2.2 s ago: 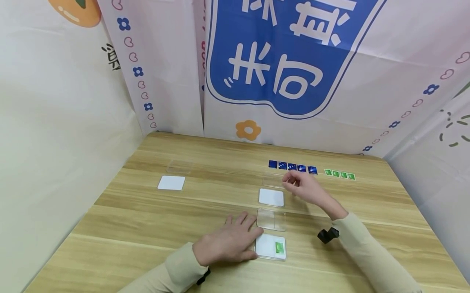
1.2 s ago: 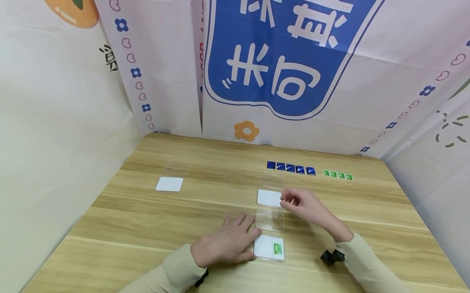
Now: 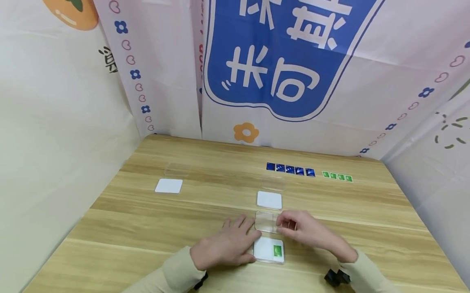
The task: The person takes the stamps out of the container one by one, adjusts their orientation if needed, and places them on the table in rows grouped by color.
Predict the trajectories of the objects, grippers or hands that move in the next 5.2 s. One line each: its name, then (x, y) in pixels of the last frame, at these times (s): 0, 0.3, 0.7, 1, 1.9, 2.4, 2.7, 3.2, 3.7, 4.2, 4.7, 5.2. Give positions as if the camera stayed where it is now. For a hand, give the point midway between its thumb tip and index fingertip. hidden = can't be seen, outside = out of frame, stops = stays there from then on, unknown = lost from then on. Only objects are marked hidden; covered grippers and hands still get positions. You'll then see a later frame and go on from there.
green stamp: (278, 251) (278, 251) (278, 251) (278, 249) (278, 249) (278, 248) (278, 247) (280, 240) (283, 235) (287, 230) (293, 228) (298, 224)
right hand: (270, 229) (270, 236) (270, 247) (270, 249) (271, 247) (272, 245) (272, 244) (276, 239) (279, 234) (283, 229) (285, 224) (288, 219)

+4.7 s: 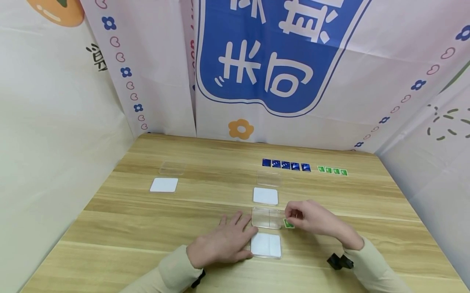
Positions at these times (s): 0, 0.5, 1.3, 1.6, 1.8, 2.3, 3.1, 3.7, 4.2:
green stamp: (289, 224) (294, 220) (303, 213) (307, 210) (309, 207) (316, 200) (322, 189) (326, 182) (330, 177)
right hand: (281, 220) (284, 215) (293, 206) (296, 205) (299, 203) (306, 195) (313, 185) (318, 179) (321, 172)

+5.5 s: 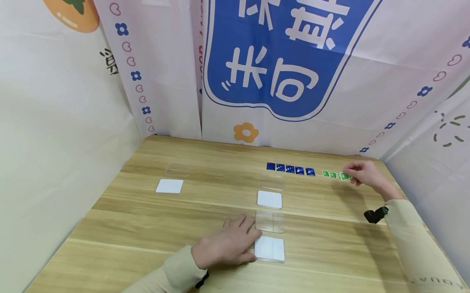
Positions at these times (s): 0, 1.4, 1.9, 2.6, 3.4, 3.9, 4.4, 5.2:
green stamp: (344, 176) (353, 176) (356, 176) stops
right hand: (336, 171) (346, 171) (348, 172) (349, 174) (350, 176) (348, 176) (349, 175) (352, 174)

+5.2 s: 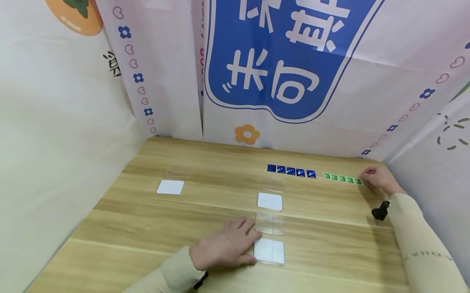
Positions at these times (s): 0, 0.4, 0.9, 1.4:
left hand: (253, 249) (252, 231) (248, 206) (243, 190)
right hand: (353, 176) (355, 171) (351, 161) (350, 157)

